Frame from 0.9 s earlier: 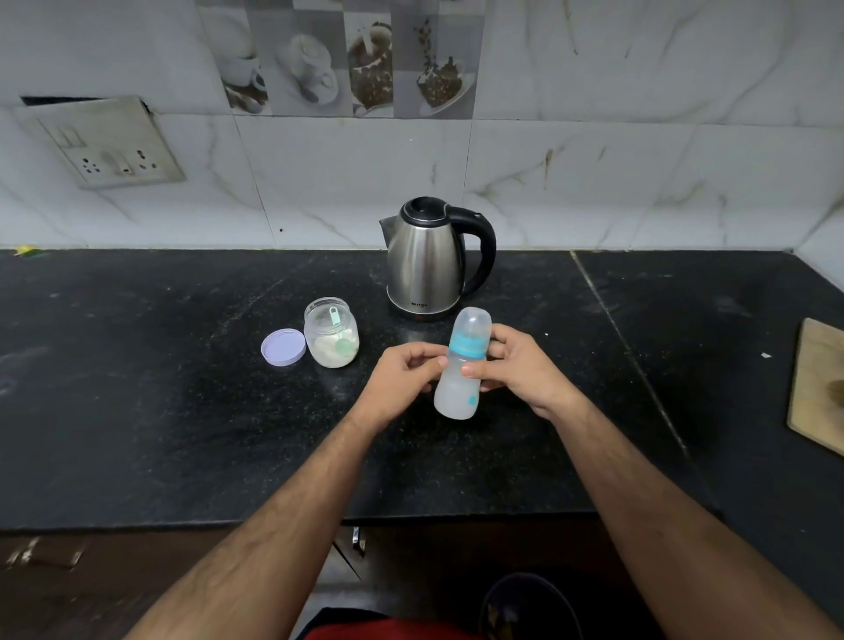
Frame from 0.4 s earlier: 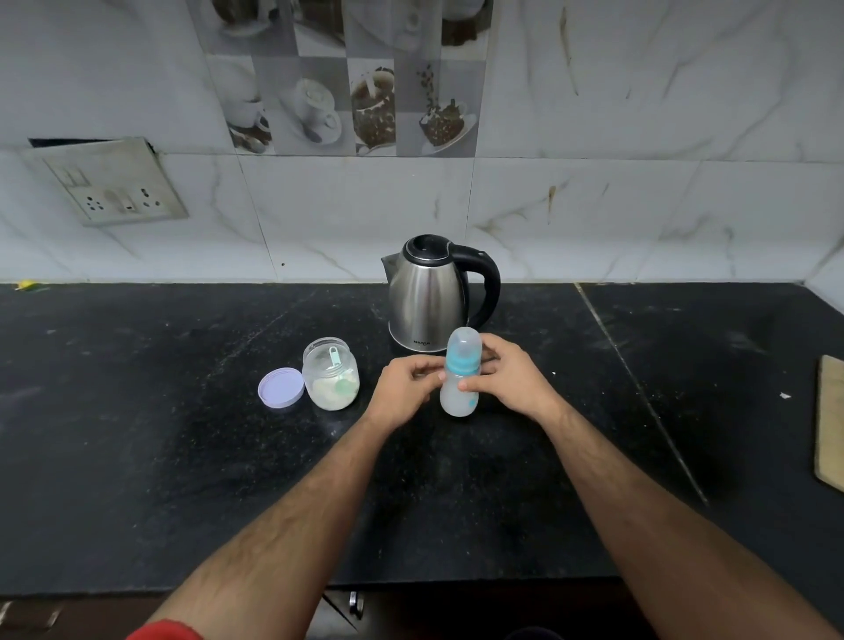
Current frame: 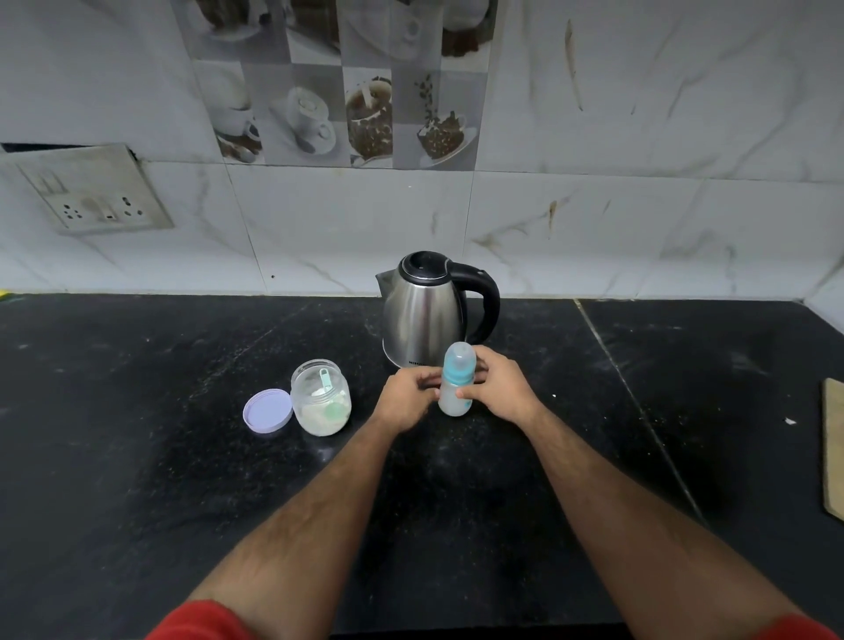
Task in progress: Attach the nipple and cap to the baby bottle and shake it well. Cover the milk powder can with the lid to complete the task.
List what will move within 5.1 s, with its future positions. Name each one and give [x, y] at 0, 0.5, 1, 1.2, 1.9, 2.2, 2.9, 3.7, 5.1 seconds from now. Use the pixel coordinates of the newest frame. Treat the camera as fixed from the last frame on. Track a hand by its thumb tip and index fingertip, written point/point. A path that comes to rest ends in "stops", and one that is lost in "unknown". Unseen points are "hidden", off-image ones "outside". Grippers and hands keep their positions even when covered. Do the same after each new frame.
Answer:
clear milk powder jar: [320, 399] [320, 399] [320, 399] [320, 399] [320, 399] [319, 398] [325, 387] [352, 389] [329, 392]
round lavender lid: [268, 410] [268, 410] [268, 410] [268, 410] [268, 410] [268, 410] [268, 410] [286, 401] [336, 342]
left hand: [435, 396]/[449, 373] [441, 405]/[445, 371] [434, 425]/[425, 398] [408, 451]/[405, 429] [303, 425]/[279, 392] [317, 423]/[303, 373] [322, 373]/[320, 363] [287, 419]/[273, 373] [332, 307]/[356, 314]
right hand: [457, 400]/[458, 356] [462, 395]/[463, 357] [491, 409]/[485, 395] [461, 442]/[458, 434] [346, 439]/[365, 394] [334, 436]/[331, 387] [302, 436]/[343, 372] [323, 425]/[368, 377] [305, 428]/[343, 370]

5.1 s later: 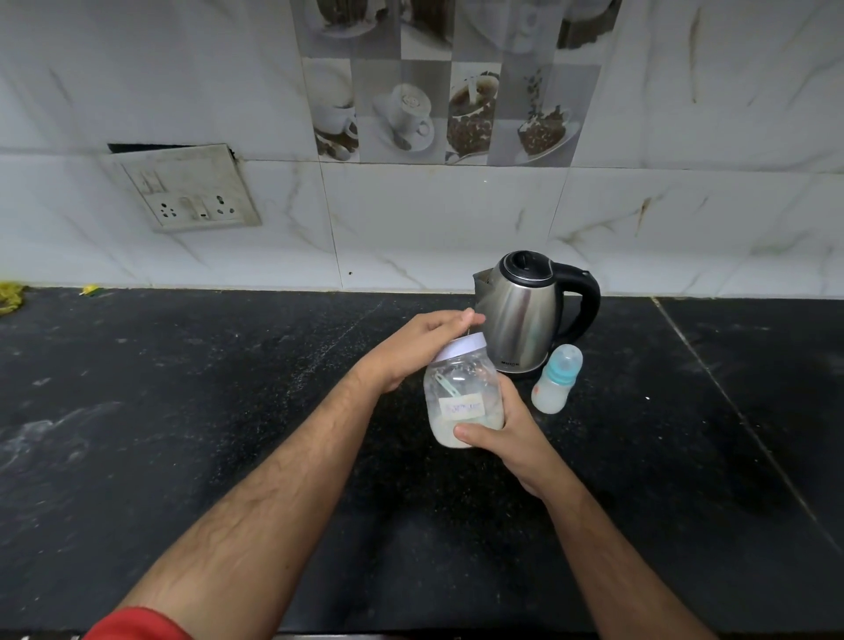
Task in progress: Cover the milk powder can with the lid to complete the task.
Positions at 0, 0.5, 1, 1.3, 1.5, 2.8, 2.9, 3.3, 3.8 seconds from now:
clear milk powder jar: [463, 397] [462, 398] [469, 408] [481, 389] [479, 390] [472, 416] [476, 420] [486, 440] [490, 393]
round lavender lid: [458, 346] [464, 348] [472, 351] [481, 335] [477, 338] [474, 360] [475, 367] [484, 405] [491, 369]
left hand: [472, 313]/[487, 319] [488, 342]/[496, 345] [485, 344]/[503, 339] [456, 334]/[453, 320] [456, 320]/[466, 325] [489, 362]/[484, 336] [491, 369]/[479, 340] [484, 435]/[476, 405] [493, 404]/[480, 364]
right hand: [453, 434]/[469, 374] [439, 433]/[475, 366] [470, 429]/[452, 389] [480, 415]/[476, 370] [465, 423]/[484, 364] [457, 430]/[467, 382] [458, 438]/[475, 386] [475, 466]/[500, 414] [483, 415]/[509, 376]

